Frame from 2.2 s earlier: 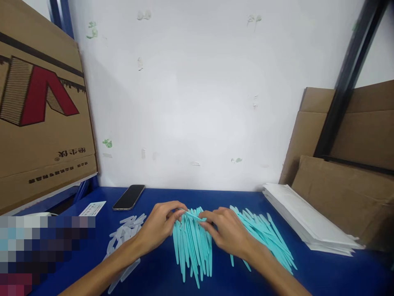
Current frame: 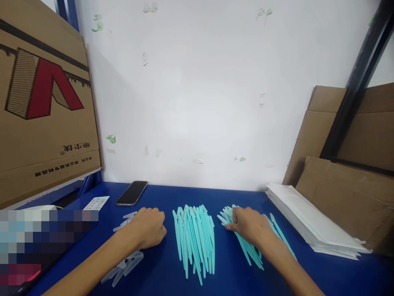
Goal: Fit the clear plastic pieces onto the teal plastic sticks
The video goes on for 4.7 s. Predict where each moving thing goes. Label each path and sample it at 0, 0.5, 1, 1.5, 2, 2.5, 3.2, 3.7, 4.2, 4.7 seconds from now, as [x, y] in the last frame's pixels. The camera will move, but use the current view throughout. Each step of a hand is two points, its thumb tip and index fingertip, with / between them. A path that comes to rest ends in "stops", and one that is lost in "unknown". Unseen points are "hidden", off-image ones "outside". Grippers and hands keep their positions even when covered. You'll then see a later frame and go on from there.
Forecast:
teal plastic stick: hidden hidden [214, 222] [226, 245] [224, 217] [211, 210] [209, 209] [210, 210] [211, 216] [209, 218]
clear plastic cap: hidden hidden hidden [182, 209] [187, 202] [187, 204] [188, 206] [189, 211] [195, 217] [196, 217]
left hand: [161, 225]/[156, 231] [166, 216]/[160, 224] [177, 211]/[174, 215] [184, 213]/[183, 217] [185, 208]/[179, 217] [184, 206]/[177, 216] [186, 208]/[178, 218] [187, 213]/[180, 222] [191, 218]/[193, 223] [190, 219]/[191, 219]
right hand: [230, 225]/[237, 224] [235, 216]/[238, 215] [216, 223]/[219, 230] [225, 224]/[227, 229] [219, 204]/[216, 207] [211, 210]/[204, 206] [211, 211]/[204, 206] [210, 213]/[202, 209] [206, 217]/[198, 213] [203, 220]/[197, 216]

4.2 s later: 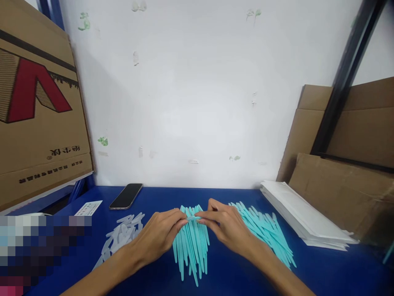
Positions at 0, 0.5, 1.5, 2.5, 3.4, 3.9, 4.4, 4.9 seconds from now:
teal plastic stick: [202, 218] [199, 220] [227, 243] stops
teal plastic stick: hidden hidden hidden [207, 223] [202, 202] [203, 203] [202, 205] [203, 212]
clear plastic cap: hidden hidden hidden [170, 208] [176, 201] [176, 203] [179, 203] [184, 212]
left hand: [185, 220]/[188, 225] [185, 221]/[186, 221] [139, 214]/[137, 215] [167, 211]/[167, 213] [173, 205]/[179, 198] [173, 207]/[180, 202] [179, 206]/[183, 203] [181, 213]/[185, 217]
right hand: [201, 218]/[193, 215] [198, 221]/[192, 218] [204, 216]/[214, 228] [209, 224]/[212, 228] [213, 201]/[209, 204] [212, 201]/[209, 205] [211, 203]/[208, 209] [207, 209]/[203, 214]

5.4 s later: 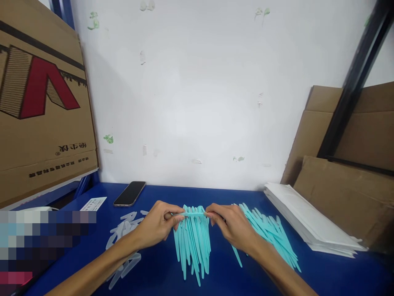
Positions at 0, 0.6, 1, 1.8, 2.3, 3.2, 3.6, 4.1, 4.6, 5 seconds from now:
teal plastic stick: [206, 214] [206, 214] [215, 209] hidden hidden hidden hidden hidden hidden hidden
clear plastic cap: [187, 214] [190, 211] [198, 198] hidden hidden hidden hidden hidden hidden hidden
teal plastic stick: hidden hidden hidden hidden hidden [209, 225] [210, 224] [217, 209] [207, 210] [204, 216]
clear plastic cap: hidden hidden hidden hidden hidden [154, 220] [169, 206] [178, 204] [180, 200] [179, 203]
left hand: [186, 215]/[185, 227] [182, 213]/[187, 208] [176, 205]/[181, 198] [157, 199]/[152, 207] [152, 214]/[147, 219] [153, 218]/[154, 221] [168, 207]/[172, 208] [181, 202]/[178, 203] [179, 196]/[176, 199] [181, 195]/[175, 202]
right hand: [209, 212]/[207, 221] [208, 214]/[203, 214] [214, 208]/[216, 216] [226, 221]/[229, 227] [214, 221]/[219, 231] [214, 225]/[218, 233] [214, 226]/[216, 230] [219, 209]/[225, 219] [211, 215]/[212, 221] [209, 219]/[218, 230]

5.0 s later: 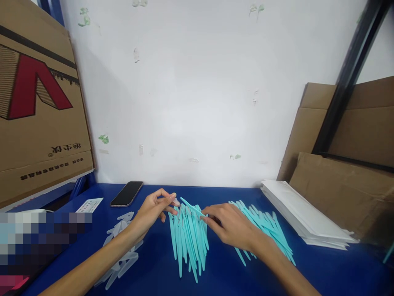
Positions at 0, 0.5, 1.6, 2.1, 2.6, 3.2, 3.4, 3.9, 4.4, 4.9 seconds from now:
teal plastic stick: [201, 214] [200, 215] [203, 215] [203, 216] [201, 218] [219, 230] [225, 253] stops
clear plastic cap: [175, 201] [178, 204] [187, 214] [188, 215] [187, 210] [213, 208] [214, 212] hidden hidden hidden
left hand: [177, 194]/[171, 201] [180, 197]/[172, 205] [187, 211]/[184, 228] [186, 210]/[182, 228] [180, 210]/[182, 208] [141, 210]/[145, 206] [142, 211]/[145, 211] [154, 204]/[152, 208] [160, 207]/[158, 211] [163, 208]/[162, 211]
right hand: [206, 217]/[214, 228] [206, 218]/[212, 229] [206, 214]/[207, 226] [206, 216]/[203, 225] [200, 216]/[210, 229] [218, 215]/[221, 225] [216, 219]/[222, 228] [205, 218]/[214, 232] [207, 228]/[215, 239] [207, 228]/[214, 239]

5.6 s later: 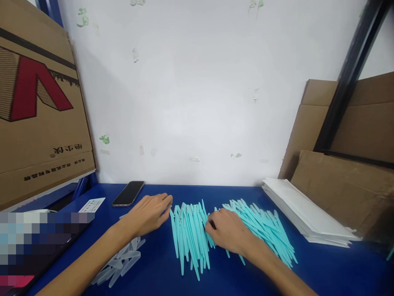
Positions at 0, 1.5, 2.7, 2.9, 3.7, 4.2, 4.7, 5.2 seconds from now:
teal plastic stick: [207, 220] [200, 206] [201, 212] [201, 214] [201, 217] [224, 202] hidden hidden
clear plastic cap: [171, 207] [173, 198] [184, 209] [185, 210] [187, 211] [216, 189] hidden hidden
clear plastic cap: hidden hidden hidden hidden hidden hidden [139, 219] [155, 208]
left hand: [168, 207]/[168, 210] [175, 191]/[168, 200] [182, 203]/[183, 213] [183, 205]/[184, 215] [187, 207]/[187, 214] [151, 191]/[141, 203] [132, 219]/[136, 221] [153, 208]/[152, 211]
right hand: [213, 222]/[219, 237] [207, 208]/[209, 219] [206, 213]/[209, 225] [206, 214]/[209, 226] [199, 219]/[201, 224] [220, 197]/[219, 194] [222, 208]/[217, 196] [226, 217]/[221, 208]

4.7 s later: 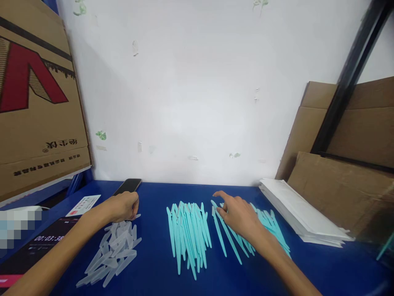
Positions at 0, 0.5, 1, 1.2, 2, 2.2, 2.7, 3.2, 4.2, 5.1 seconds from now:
teal plastic stick: hidden hidden hidden [207, 222] [209, 208] [209, 197] [200, 203] [200, 204] [201, 209] [204, 213]
clear plastic cap: [135, 217] [151, 206] [162, 199] [165, 203] [172, 197] [173, 194] [172, 195] [175, 197] [185, 207] [187, 211]
left hand: [128, 217]/[132, 219] [150, 206]/[149, 209] [164, 198]/[163, 202] [168, 203]/[165, 207] [177, 199]/[176, 198] [173, 191]/[170, 193] [175, 192]/[171, 194] [175, 192]/[173, 195] [182, 206]/[185, 207] [184, 208]/[184, 216]
right hand: [220, 207]/[215, 195] [224, 216]/[218, 207] [206, 215]/[211, 221] [205, 219]/[211, 224] [212, 208]/[213, 212] [213, 199]/[212, 200] [207, 202]/[204, 205] [206, 204]/[204, 207] [204, 208]/[202, 212] [203, 210]/[203, 217]

